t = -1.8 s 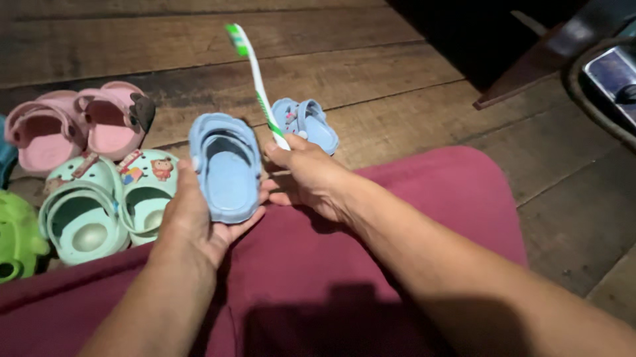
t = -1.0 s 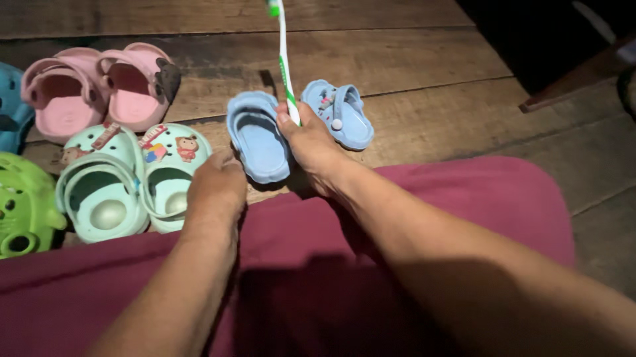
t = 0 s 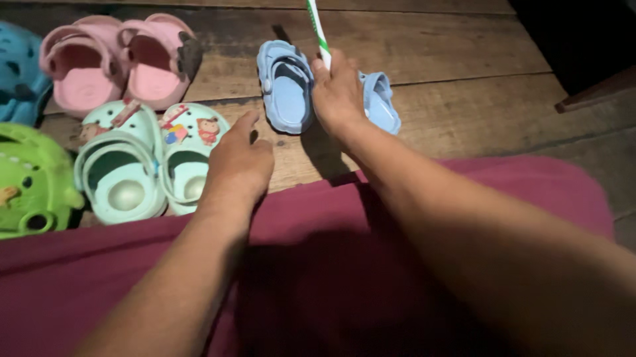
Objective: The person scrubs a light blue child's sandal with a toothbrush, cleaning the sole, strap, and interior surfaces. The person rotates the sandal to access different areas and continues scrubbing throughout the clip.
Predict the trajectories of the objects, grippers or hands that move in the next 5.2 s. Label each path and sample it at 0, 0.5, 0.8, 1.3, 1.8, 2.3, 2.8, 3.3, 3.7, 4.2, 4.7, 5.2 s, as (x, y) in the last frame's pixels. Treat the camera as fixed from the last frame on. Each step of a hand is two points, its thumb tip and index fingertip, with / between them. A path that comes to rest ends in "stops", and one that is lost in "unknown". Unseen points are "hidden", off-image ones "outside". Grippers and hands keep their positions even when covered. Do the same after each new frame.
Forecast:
white and green toothbrush: (319, 32) (344, 71) outside (304, 66) (296, 139) (322, 121) (330, 109) (287, 153) (320, 112) (286, 138) (336, 101) (288, 134)
light blue child's sandal: (286, 87) (308, 103) stops
light blue child's sandal with charms: (378, 102) (376, 96) (295, 53) (237, 133) (217, 135) (216, 117) (223, 127) (203, 124) (212, 125) (173, 115) (181, 99) (193, 105)
left hand: (260, 140)/(251, 109) (259, 141)/(254, 113) (227, 111)/(228, 107) (221, 146)/(203, 126) (184, 133)/(187, 100) (173, 120)/(177, 93) (182, 130)/(183, 94) (163, 127)/(164, 103) (174, 132)/(184, 120) (175, 136)/(140, 91) (182, 133)/(138, 99) (188, 140)/(142, 99)
right hand: (319, 64)/(324, 55) (351, 97)/(358, 92) (334, 54)/(310, 44) (329, 130)/(315, 113) (356, 162)/(349, 147) (364, 159)/(348, 139) (373, 158)/(362, 143) (356, 175)/(343, 162) (368, 156)/(361, 151) (361, 165)/(348, 146) (382, 145)/(376, 129) (364, 166)/(351, 138)

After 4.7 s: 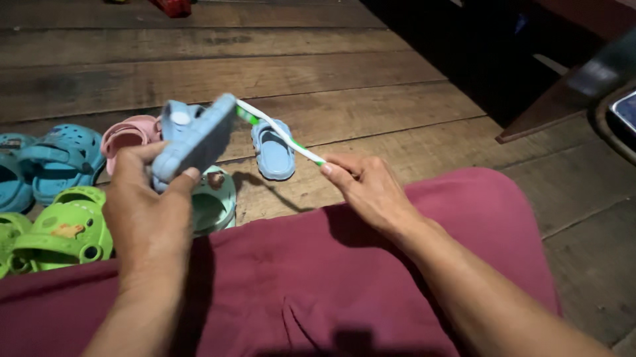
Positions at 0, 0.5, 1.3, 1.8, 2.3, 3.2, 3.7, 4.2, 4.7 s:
white and green toothbrush: (292, 144) (259, 166) (281, 143) (291, 145) (262, 160) (255, 163) (246, 178) (269, 183) (233, 205)
light blue child's sandal with charms: (195, 142) (199, 146) (218, 147) (189, 152) (203, 160) (204, 138) (173, 134) (220, 156) (148, 134)
left hand: (193, 174)/(166, 157) (197, 179)/(168, 157) (210, 171)/(187, 158) (161, 183)/(151, 167) (168, 148)/(209, 153) (164, 134)/(210, 127) (141, 135)/(188, 126) (179, 153)/(221, 141) (98, 132)/(160, 109)
right hand: (326, 167)/(325, 160) (310, 178)/(303, 164) (315, 176)/(306, 166) (320, 171)/(314, 168) (300, 181)/(289, 175) (286, 190)/(276, 190) (287, 206)/(282, 211) (284, 218)/(282, 218) (276, 236)/(261, 216)

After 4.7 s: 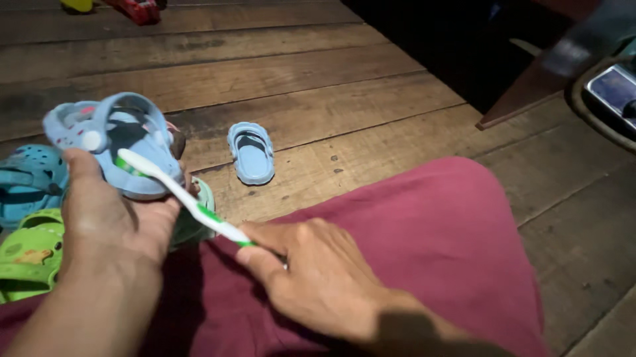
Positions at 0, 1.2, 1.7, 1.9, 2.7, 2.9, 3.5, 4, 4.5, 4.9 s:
white and green toothbrush: (205, 214) (273, 150) (241, 160) (231, 144) (209, 176) (268, 112) (265, 129) (260, 126) (284, 114) (264, 134)
light blue child's sandal with charms: (117, 144) (129, 146) (144, 136) (189, 129) (125, 137) (125, 149) (185, 158) (179, 157) (192, 148) (193, 151)
left hand: (62, 144)/(129, 118) (84, 159)/(119, 126) (94, 148)/(144, 129) (135, 129)/(180, 114) (65, 142)/(123, 120) (58, 154)/(137, 138) (142, 121)/(195, 133) (127, 133)/(179, 144) (147, 123)/(191, 149) (153, 129)/(190, 145)
right hand: (250, 243)/(236, 224) (319, 175)/(308, 163) (283, 170)/(280, 169) (257, 163)/(250, 164) (262, 193)/(252, 192) (305, 148)/(288, 145) (314, 146)/(307, 136) (313, 146)/(300, 135) (319, 142)/(312, 134) (317, 151)/(308, 140)

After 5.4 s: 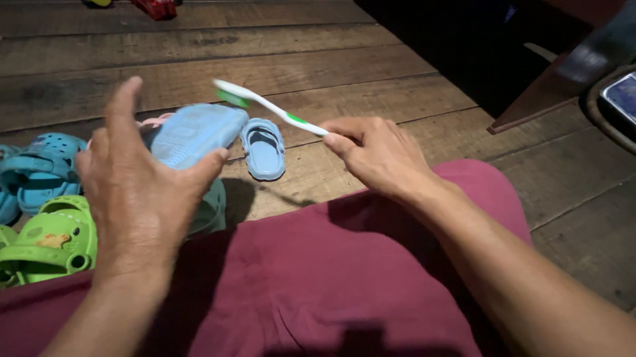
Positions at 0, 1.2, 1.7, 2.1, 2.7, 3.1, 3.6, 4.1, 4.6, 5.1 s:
white and green toothbrush: (289, 118) (300, 128) (262, 150) (252, 170) (246, 135) (250, 162) (244, 157) (239, 161) (267, 142) (275, 137)
light blue child's sandal with charms: (199, 137) (190, 134) (195, 148) (166, 136) (182, 102) (151, 112) (190, 138) (211, 150) (141, 151) (217, 163)
left hand: (221, 161)/(132, 83) (214, 160)/(128, 86) (221, 162)/(133, 100) (124, 117)/(159, 121) (130, 85)/(185, 89) (103, 113)/(145, 112) (148, 133)/(183, 124) (173, 155)/(198, 142) (86, 144)/(151, 139) (171, 144)/(220, 156)
right hand: (323, 141)/(318, 137) (318, 143)/(315, 143) (309, 162)/(303, 157) (304, 181)/(308, 196) (280, 166)/(276, 180) (290, 192)/(293, 202) (268, 185)/(274, 196) (262, 189)/(263, 195) (306, 176)/(294, 171) (313, 170)/(306, 160)

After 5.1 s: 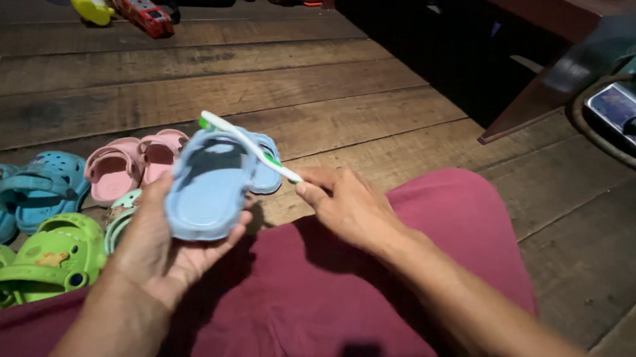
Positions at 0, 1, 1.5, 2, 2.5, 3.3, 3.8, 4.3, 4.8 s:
white and green toothbrush: (266, 159) (260, 205) (234, 205) (243, 185) (207, 216) (246, 150) (277, 112) (252, 138) (282, 107)
light blue child's sandal with charms: (211, 183) (162, 167) (182, 174) (199, 169) (132, 168) (193, 124) (189, 128) (194, 128) (194, 136)
left hand: (167, 166)/(214, 176) (112, 167)/(157, 155) (147, 170)/(180, 164) (158, 170)/(191, 161) (92, 176)/(138, 167) (222, 155)/(118, 71) (217, 163)/(116, 77) (220, 159)/(117, 74) (223, 162)/(124, 77)
right hand: (302, 190)/(297, 179) (312, 219)/(303, 219) (275, 222)/(264, 222) (272, 213)/(263, 207) (257, 241)/(244, 238) (287, 154)/(277, 145) (313, 123)/(304, 120) (293, 136)/(282, 130) (311, 120)/(307, 122)

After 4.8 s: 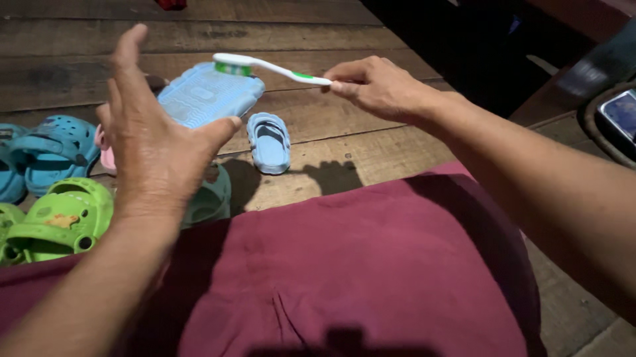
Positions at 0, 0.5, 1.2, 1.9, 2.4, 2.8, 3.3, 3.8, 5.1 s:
white and green toothbrush: (298, 76) (281, 112) (275, 97) (283, 93) (262, 110) (270, 104) (284, 87) (290, 90) (293, 82)
light blue child's sandal with charms: (209, 96) (205, 93) (205, 93) (204, 95) (203, 96) (201, 94) (205, 97) (222, 114) (205, 107)
left hand: (236, 127)/(139, 25) (235, 123)/(131, 22) (232, 130)/(132, 26) (233, 128)/(135, 31) (232, 130)/(128, 29) (228, 128)/(125, 30) (232, 125)/(129, 32) (218, 104)/(202, 107) (166, 83)/(183, 92)
right hand: (327, 90)/(322, 94) (320, 110)/(309, 110) (312, 103)/(305, 102) (319, 105)/(314, 110) (322, 101)/(314, 102) (312, 111)/(303, 112) (319, 108)/(312, 114) (328, 103)/(318, 108) (332, 103)/(320, 109)

